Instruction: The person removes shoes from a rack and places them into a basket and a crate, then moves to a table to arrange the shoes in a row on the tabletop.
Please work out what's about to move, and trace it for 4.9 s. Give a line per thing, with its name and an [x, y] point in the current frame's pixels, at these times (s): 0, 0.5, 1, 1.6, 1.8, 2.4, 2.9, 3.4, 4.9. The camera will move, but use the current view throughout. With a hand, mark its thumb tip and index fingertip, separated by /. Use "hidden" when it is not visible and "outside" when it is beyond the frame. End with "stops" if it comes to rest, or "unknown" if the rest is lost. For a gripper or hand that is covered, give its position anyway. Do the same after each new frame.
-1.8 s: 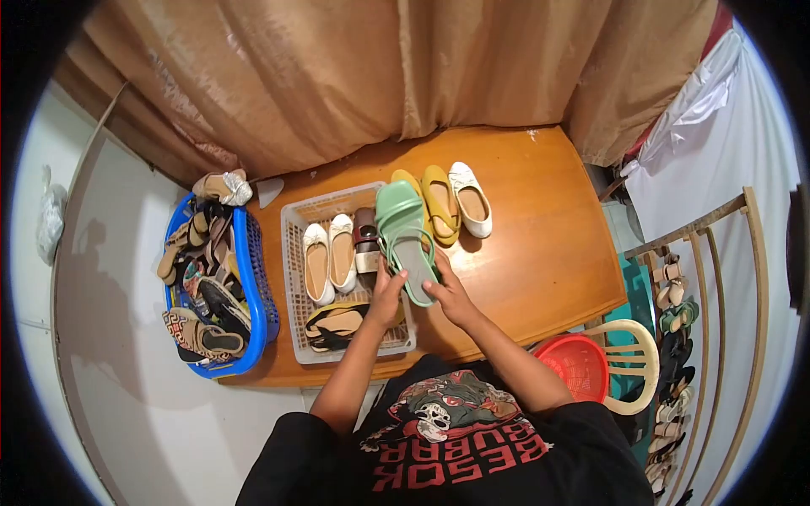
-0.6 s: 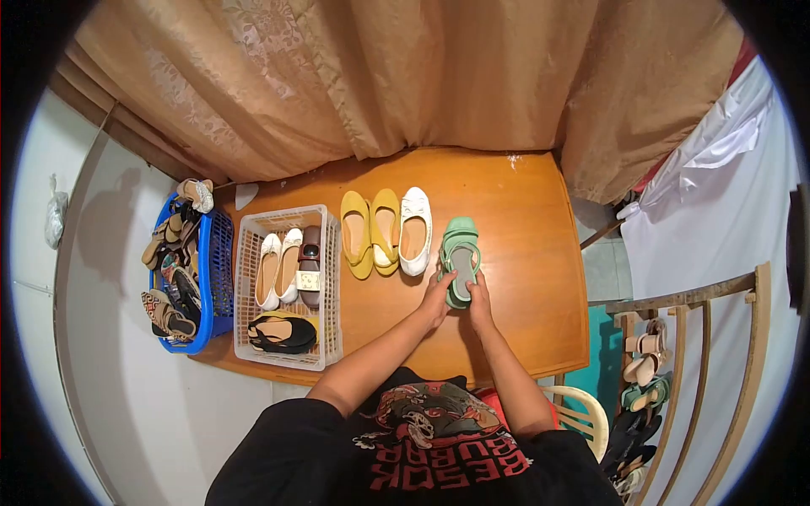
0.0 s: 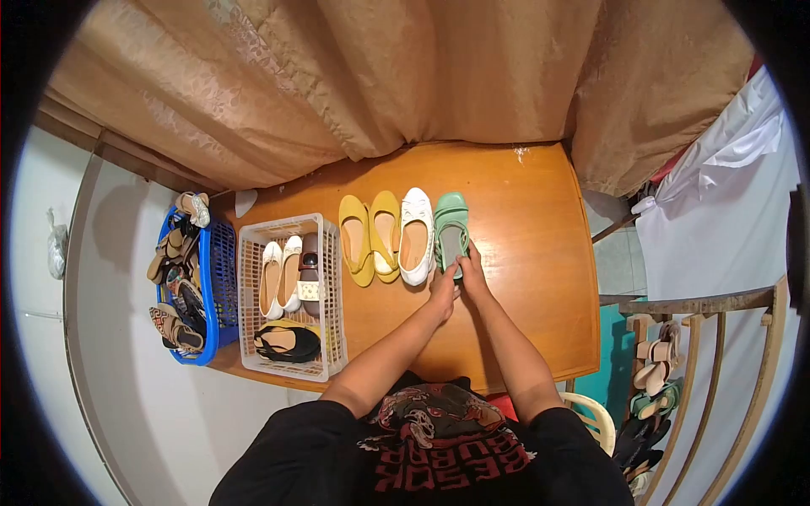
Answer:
stacked pair of black slingback shoes: [287, 343] [287, 343] [287, 343] [287, 343] [287, 343] [287, 343] [294, 339] [302, 343] [259, 316]
left hand: [455, 262]/[450, 258] [454, 257]/[444, 249] [451, 256]/[441, 256] [457, 309]/[456, 295] [442, 326]/[449, 309] [285, 336]/[287, 319] [264, 345]/[258, 326] [273, 359]/[265, 333] [233, 323]/[232, 304]
right hand: [461, 256]/[467, 238] [460, 249]/[469, 232] [466, 248]/[463, 240] [466, 299]/[469, 286] [442, 313]/[438, 299] [317, 334]/[314, 327] [286, 336]/[291, 318] [291, 352]/[301, 330] [249, 345]/[252, 320]

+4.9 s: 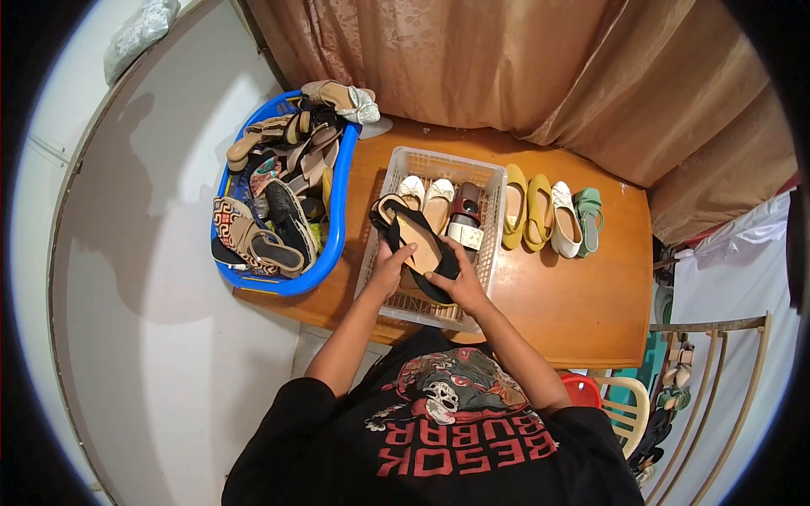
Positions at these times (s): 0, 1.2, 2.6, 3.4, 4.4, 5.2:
stacked pair of black slingback shoes: [416, 247] [462, 263] [552, 267] [605, 289] [607, 236] [603, 228]
left hand: [412, 243]/[402, 221] [458, 248]/[462, 239] [547, 270]/[542, 250] [603, 303]/[605, 268] [608, 257]/[603, 254] [610, 255]/[602, 252]
right hand: [429, 274]/[438, 245] [485, 268]/[479, 252] [550, 306]/[579, 267] [604, 318]/[620, 293] [611, 255]/[623, 236] [606, 250]/[619, 232]

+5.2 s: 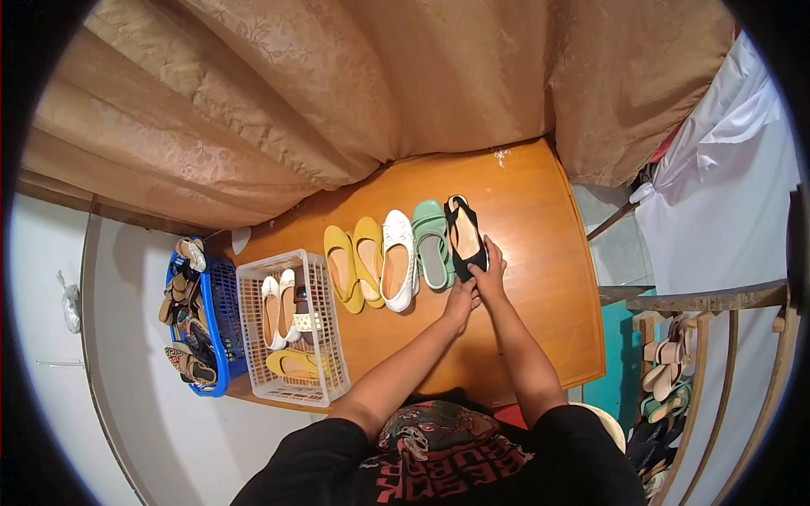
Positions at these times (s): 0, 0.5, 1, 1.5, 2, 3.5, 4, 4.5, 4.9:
stacked pair of yellow flats: [297, 364] [297, 364] [297, 364] [297, 364] [297, 364] [295, 366] [284, 372] [266, 355] [248, 358]
left hand: [472, 278]/[470, 272] [470, 283]/[472, 280] [456, 315]/[461, 308] [423, 345]/[426, 332] [346, 379]/[352, 358] [277, 358]/[287, 351] [271, 366]/[282, 359] [248, 359]/[256, 351] [224, 357]/[206, 338]
right hand: [472, 269]/[485, 237] [469, 276]/[490, 245] [462, 294]/[491, 261] [445, 352]/[448, 336] [368, 370]/[371, 356] [311, 381]/[316, 358] [296, 382]/[298, 367] [289, 373]/[284, 362] [277, 379]/[279, 366]

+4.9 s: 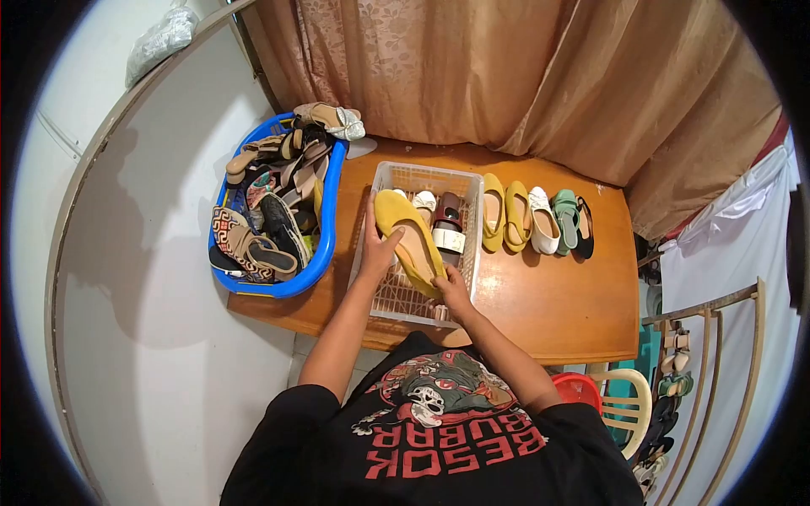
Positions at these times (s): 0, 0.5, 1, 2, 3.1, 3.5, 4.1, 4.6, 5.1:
stacked pair of yellow flats: [410, 243] [406, 236] [406, 238] [403, 228] [460, 230] [521, 247] [571, 277] [593, 283] [607, 263]
left hand: [399, 225]/[375, 195] [378, 204]/[372, 187] [371, 197]/[366, 192] [383, 195]/[375, 174] [455, 272]/[442, 240] [507, 283]/[503, 251] [563, 295]/[562, 270] [590, 304]/[589, 277] [606, 288]/[604, 273]
right hand: [434, 278]/[432, 268] [424, 266]/[430, 260] [427, 262]/[433, 260] [439, 255]/[433, 244] [467, 271]/[472, 263] [512, 287]/[520, 278] [558, 303]/[561, 291] [585, 307]/[586, 299] [608, 284]/[607, 280]

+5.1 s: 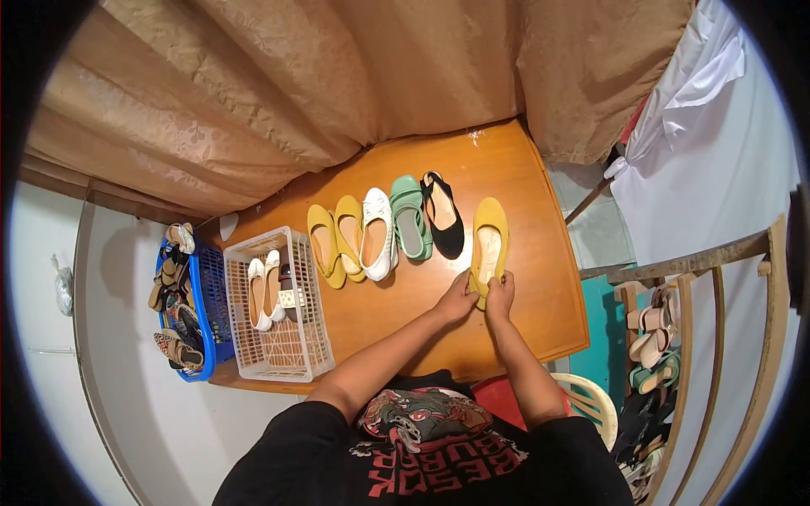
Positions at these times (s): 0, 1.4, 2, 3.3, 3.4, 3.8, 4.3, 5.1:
stacked pair of yellow flats: [489, 249] [472, 206] stops
white ballet flat with bow: [273, 286] [273, 286] [273, 286] [273, 286] [273, 286] [273, 287] [280, 309] [269, 320]
white ballet flat with bow: [258, 295] [258, 295] [258, 295] [258, 295] [258, 295] [258, 293] [269, 293] [276, 304]
left hand: [481, 294]/[482, 268] [487, 253]/[481, 247] [449, 299]/[448, 290] [249, 320]/[251, 305] [245, 319]/[247, 306] [253, 327]/[258, 325] [262, 321]/[271, 320] [269, 331]/[271, 323]
right hand: [494, 280]/[496, 271] [486, 238]/[495, 223] [493, 275]/[497, 263] [262, 330]/[259, 320] [265, 335]/[259, 320] [274, 337]/[271, 315] [273, 338]/[286, 339] [268, 349]/[261, 329]

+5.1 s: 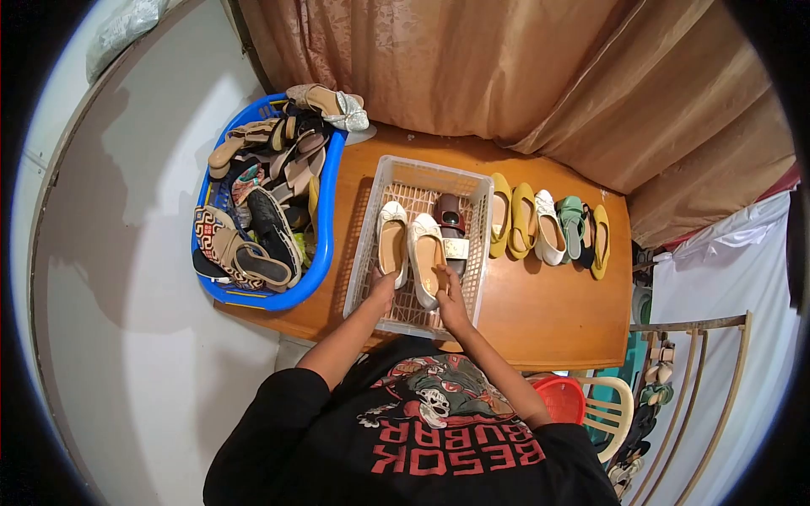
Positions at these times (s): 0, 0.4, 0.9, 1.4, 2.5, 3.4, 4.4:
white ballet flat with bow: [427, 261] [419, 244] [419, 237] [431, 240] [547, 290] [617, 283] [615, 252]
white ballet flat with bow: [392, 244] [406, 248] [402, 239] [413, 241] hidden hidden hidden
left hand: [398, 272]/[389, 263] [400, 264]/[400, 258] [397, 262]/[411, 252] [403, 254]/[420, 245] [545, 298]/[537, 278] [629, 295]/[615, 280] [637, 261]/[624, 259]
right hand: [440, 294]/[438, 267] [428, 271]/[433, 251] [439, 262]/[456, 238] [441, 268]/[450, 244] [579, 317]/[576, 299] [645, 297]/[640, 287] [640, 266]/[627, 260]

